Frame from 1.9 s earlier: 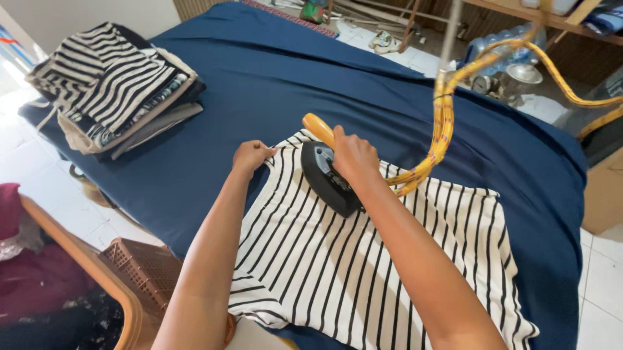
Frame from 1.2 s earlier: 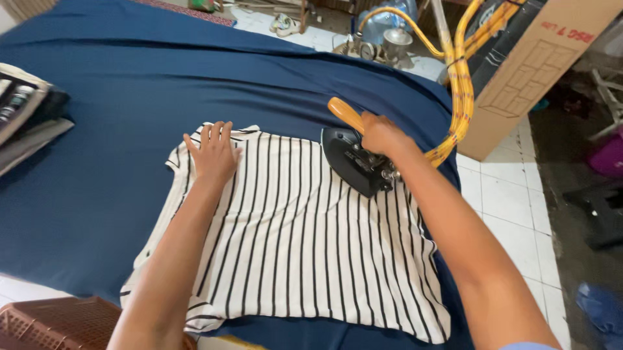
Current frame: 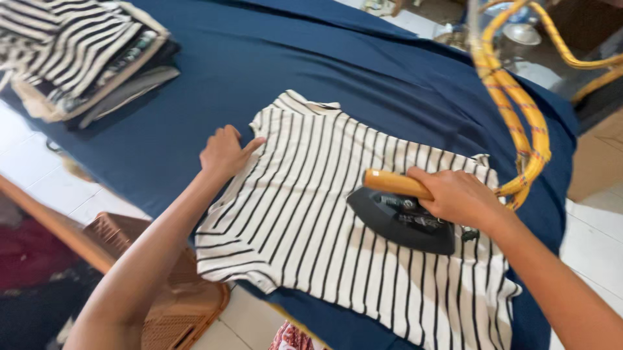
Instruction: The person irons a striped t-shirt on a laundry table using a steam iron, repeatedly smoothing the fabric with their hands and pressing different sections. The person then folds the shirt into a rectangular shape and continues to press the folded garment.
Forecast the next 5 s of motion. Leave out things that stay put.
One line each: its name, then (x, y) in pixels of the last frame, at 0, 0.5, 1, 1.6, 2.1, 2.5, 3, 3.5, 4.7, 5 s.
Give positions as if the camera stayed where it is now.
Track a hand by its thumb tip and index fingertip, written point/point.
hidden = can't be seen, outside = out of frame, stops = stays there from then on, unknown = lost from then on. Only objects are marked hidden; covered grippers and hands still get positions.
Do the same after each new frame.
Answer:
black steam iron with wooden handle: (404, 212) (348, 202) (319, 178) (293, 195) (286, 245) (292, 204) (441, 178) (418, 210) (480, 178) (474, 181)
white t-shirt with black stripes: (355, 219) (362, 210) (366, 213) (370, 212) (365, 215) (357, 206) (357, 206) (352, 212) (365, 204) (365, 204)
left hand: (264, 143)/(237, 138) (254, 150)/(239, 152) (237, 227)/(208, 227) (240, 257)/(214, 233) (257, 327)/(249, 313) (228, 211)/(205, 181) (299, 219)/(289, 185) outside (323, 202)/(317, 166) (321, 201)/(317, 165)
right hand: (422, 200)/(410, 176) (359, 183)/(343, 161) (331, 163)/(319, 144) (304, 176)/(297, 156) (292, 227)/(269, 204) (304, 184)/(300, 172) (463, 162)/(458, 147) (440, 201)/(428, 187) (498, 164)/(510, 149) (499, 168)/(496, 147)

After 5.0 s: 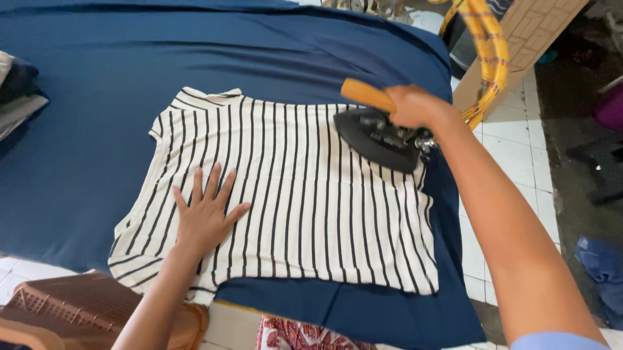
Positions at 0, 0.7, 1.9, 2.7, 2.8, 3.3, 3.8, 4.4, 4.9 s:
black steam iron with wooden handle: (382, 131) (364, 122) (366, 156) (329, 170) (332, 171) (330, 172) (343, 206) (365, 254) (342, 172)
white t-shirt with black stripes: (282, 192) (282, 192) (282, 192) (249, 199) (254, 200) (260, 204) (264, 205) (263, 219) (263, 219)
left hand: (248, 205)/(231, 171) (319, 212)/(311, 195) (313, 253)/(295, 208) (410, 273)/(390, 261) (392, 261)/(389, 255) (408, 300)/(402, 283) (316, 304)/(311, 300) (186, 226)/(160, 197) (165, 238)/(135, 213)
right hand: (396, 112)/(389, 94) (377, 101)/(374, 88) (379, 137)/(367, 115) (335, 157)/(323, 149) (336, 159)/(324, 150) (337, 161)/(325, 151) (355, 194)/(333, 185) (378, 249)/(365, 245) (355, 156)/(350, 138)

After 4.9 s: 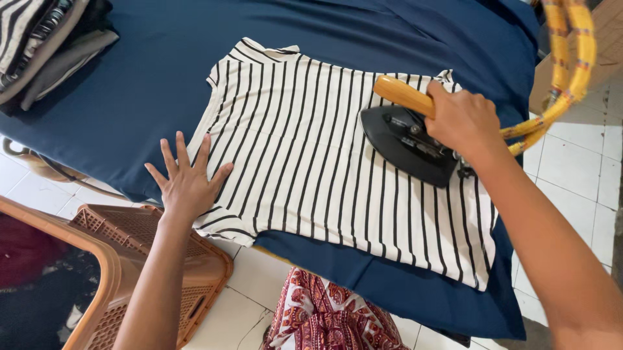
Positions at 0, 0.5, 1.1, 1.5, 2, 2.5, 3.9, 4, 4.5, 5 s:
black steam iron with wooden handle: (412, 136) (372, 187) (385, 101) (339, 99) (308, 89) (264, 80) (260, 137) (258, 143) (234, 184) (293, 229)
left hand: (231, 164)/(207, 137) (220, 148)/(178, 123) (211, 72)/(198, 75) (199, 76)/(188, 78) (218, 74)/(200, 88) (208, 72)/(200, 85) (174, 183)/(168, 193) (173, 183)/(169, 192) (167, 182)/(168, 190) (177, 185)/(172, 193)
right hand: (431, 121)/(429, 102) (400, 172)/(386, 155) (410, 94)/(404, 77) (364, 87)/(358, 69) (326, 82)/(309, 71) (285, 67)/(271, 58) (279, 104)/(270, 87) (272, 115)/(259, 99) (239, 153)/(217, 140) (305, 182)/(284, 174)

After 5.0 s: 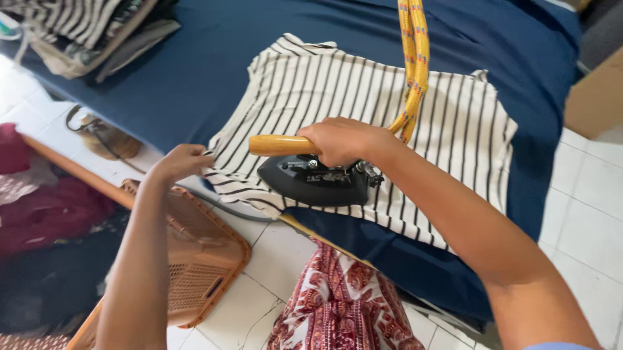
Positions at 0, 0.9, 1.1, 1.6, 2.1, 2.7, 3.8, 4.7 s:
black steam iron with wooden handle: (314, 172) (458, 171) (476, 126) (478, 63) (465, 28) stops
left hand: (211, 162)/(206, 169) (331, 128)/(313, 90) (327, 130)/(311, 96) (325, 132)/(311, 98) (324, 135)/(309, 100) (279, 230)/(277, 198) (224, 177)/(229, 170) (259, 93)/(250, 92)
right hand: (325, 157)/(308, 149) (484, 160)/(476, 135) (506, 112)/(509, 88) (498, 48)/(493, 28) (454, 61)/(455, 24) (445, 267)/(458, 243) (464, 255)/(454, 235) (487, 170)/(500, 163)

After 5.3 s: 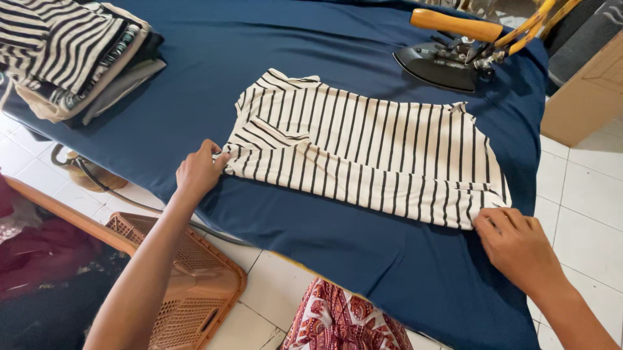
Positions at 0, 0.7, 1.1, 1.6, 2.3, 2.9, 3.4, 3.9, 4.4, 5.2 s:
black steam iron with wooden handle: (443, 55) (443, 55) (443, 55) (443, 55) (443, 55) (443, 55) (443, 55) (443, 84) (431, 119) (349, 170)
white t-shirt with black stripes: (360, 156) (355, 173) (352, 174) (370, 177) (350, 181) (346, 178) (350, 200) stops
left hand: (228, 154)/(213, 150) (297, 193)/(300, 182) (304, 199)/(312, 180) (301, 110)/(323, 86) (236, 151)/(241, 140) (274, 149)/(278, 132) (437, 94)/(421, 67) (449, 74)/(425, 41) (297, 121)/(280, 83) (227, 149)/(207, 131)
right hand: (480, 234)/(479, 223) (426, 233)/(434, 221) (440, 196)/(450, 193) (448, 130)/(439, 113) (471, 180)/(463, 169) (479, 180)/(461, 179) (455, 110)/(455, 101) (444, 67)/(458, 50) (449, 99)/(458, 76) (350, 150)/(351, 133)

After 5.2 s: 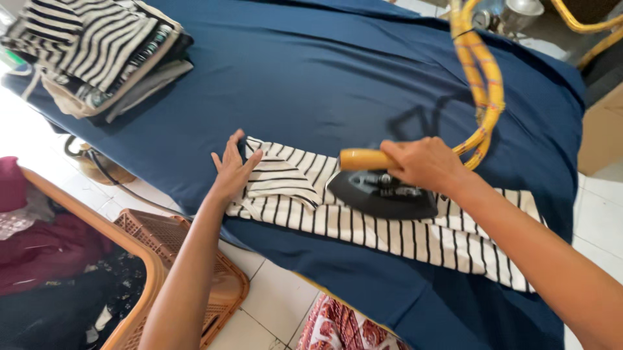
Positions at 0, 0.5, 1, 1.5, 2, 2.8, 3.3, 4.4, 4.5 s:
black steam iron with wooden handle: (385, 186) (336, 175) (312, 164) (302, 167) (317, 161) (401, 187) (464, 186) (493, 149) (493, 149)
white t-shirt with black stripes: (380, 214) (387, 210) (390, 208) (393, 209) (393, 208) (363, 212) stops
left hand: (260, 152)/(241, 133) (257, 156)/(246, 162) (242, 150)/(238, 159) (250, 178)/(232, 191) (245, 191)/(240, 193) (324, 175)/(303, 142) (330, 177)/(307, 148) (325, 176)/(302, 148) (326, 175)/(302, 146)
right hand: (387, 167)/(390, 150) (335, 154)/(337, 137) (311, 143)/(306, 127) (305, 147)/(292, 131) (322, 135)/(312, 119) (410, 169)/(397, 149) (476, 170)/(464, 153) (471, 155)/(488, 126) (462, 202)/(471, 179)

